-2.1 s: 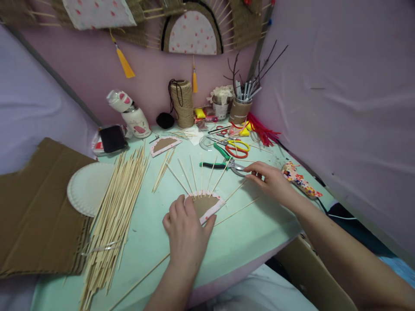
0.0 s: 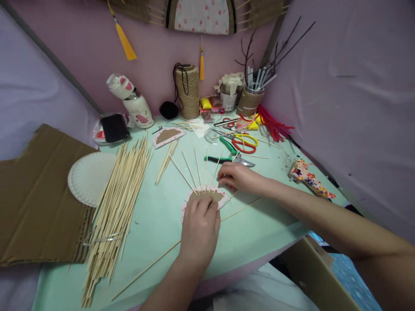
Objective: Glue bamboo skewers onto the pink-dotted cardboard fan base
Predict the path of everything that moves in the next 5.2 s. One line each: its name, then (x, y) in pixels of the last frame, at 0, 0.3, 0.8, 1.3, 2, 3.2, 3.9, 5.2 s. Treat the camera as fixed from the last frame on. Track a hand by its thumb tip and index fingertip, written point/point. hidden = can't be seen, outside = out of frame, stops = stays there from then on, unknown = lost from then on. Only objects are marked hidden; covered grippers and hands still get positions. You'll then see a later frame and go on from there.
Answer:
left hand: (214, 208)/(219, 205) (214, 208)/(219, 206) (214, 208)/(220, 206) (213, 208)/(219, 206) (213, 209)/(220, 206) (207, 209)/(197, 192) stops

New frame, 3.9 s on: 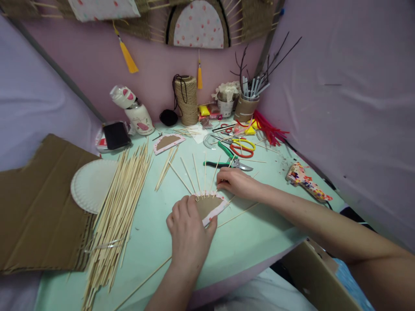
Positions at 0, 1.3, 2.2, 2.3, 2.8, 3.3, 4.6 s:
bamboo skewer: (237, 215) (237, 215) (242, 216) (244, 221) (241, 189) (237, 184) (245, 181)
left hand: (207, 213)/(197, 197) (208, 213)/(197, 199) (209, 213)/(197, 198) (211, 213)/(197, 198) (210, 215)/(197, 198) (214, 215)/(211, 197) (225, 222)/(221, 198)
right hand: (218, 186)/(220, 188) (219, 186)/(220, 188) (245, 213)/(246, 216) (246, 212)/(249, 218) (245, 179)/(243, 184) (238, 178)/(237, 183) (253, 190)/(246, 186)

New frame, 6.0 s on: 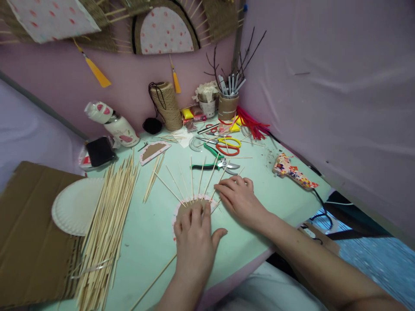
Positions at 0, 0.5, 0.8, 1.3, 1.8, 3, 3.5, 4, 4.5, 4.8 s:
bamboo skewer: (220, 180) (220, 180) (220, 180) (218, 182) (216, 181) (215, 192) stops
left hand: (217, 225)/(209, 202) (219, 226)/(209, 202) (220, 227)/(208, 202) (220, 227)/(209, 202) (211, 221)/(202, 208) (199, 219)/(186, 205) stops
right hand: (220, 193)/(214, 189) (220, 193)/(214, 189) (220, 193)/(214, 189) (220, 187)/(215, 183) (206, 188)/(205, 189) stops

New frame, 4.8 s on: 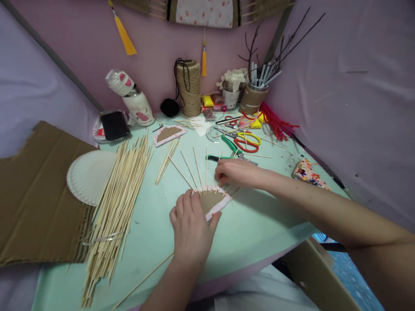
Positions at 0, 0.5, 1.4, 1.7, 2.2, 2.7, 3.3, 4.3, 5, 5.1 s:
bamboo skewer: (230, 185) (229, 185) (231, 183) (230, 183) (231, 184) (235, 177) stops
right hand: (220, 182)/(221, 183) (220, 182)/(221, 183) (224, 179)/(220, 179) (221, 181)/(219, 182) (222, 180)/(222, 184) (232, 165)/(229, 164) (243, 165)/(240, 166) stops

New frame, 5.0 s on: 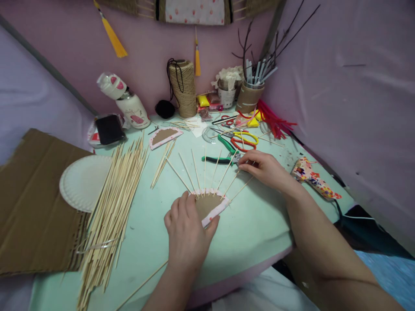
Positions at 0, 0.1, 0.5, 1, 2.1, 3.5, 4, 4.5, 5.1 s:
floral hot glue gun: (314, 178) (314, 178) (314, 178) hidden (311, 173) (242, 192) (238, 192) (236, 194) (237, 197)
bamboo skewer: (234, 178) (234, 178) (234, 178) (234, 178) hidden (267, 232) stops
left hand: (208, 213)/(196, 196) (208, 213)/(196, 196) (208, 212)/(197, 195) (208, 213)/(196, 196) (219, 177)/(221, 179) (224, 238)/(236, 234) stops
right hand: (239, 165)/(238, 166) (238, 165)/(238, 167) (238, 166)/(238, 168) (267, 162)/(265, 161) (305, 179)/(310, 171) (242, 203)/(255, 209) (238, 204)/(253, 208) (237, 206)/(239, 206) (236, 205)/(234, 201)

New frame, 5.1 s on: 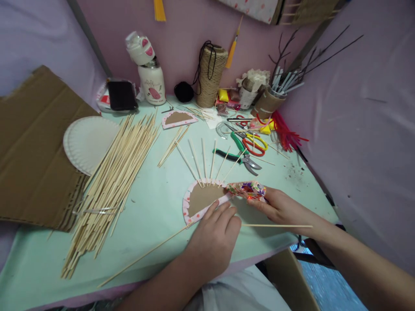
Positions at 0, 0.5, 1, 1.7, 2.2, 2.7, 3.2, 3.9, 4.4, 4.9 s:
floral hot glue gun: (248, 191) (248, 191) (249, 192) (250, 188) (250, 187) (297, 179) (311, 195) stops
bamboo skewer: (274, 225) (274, 225) (274, 225) (273, 225) (272, 225) (277, 220) (241, 203) (248, 171) (241, 166) (238, 163)
left hand: (229, 228)/(239, 226) (229, 228)/(239, 226) (229, 227)/(239, 226) (229, 226)/(238, 226) (228, 227)/(238, 227) (232, 223)/(242, 225) (240, 211)/(243, 216) (206, 198)/(196, 180) (209, 202)/(204, 177) (208, 200)/(202, 180)
right hand: (246, 198)/(239, 196) (246, 199)/(240, 197) (247, 202)/(240, 200) (248, 196)/(254, 206) (249, 195)/(247, 199) (290, 185)/(293, 187) (282, 201)/(276, 190) (244, 166)/(250, 164) (233, 166)/(241, 164) (229, 164)/(238, 161)

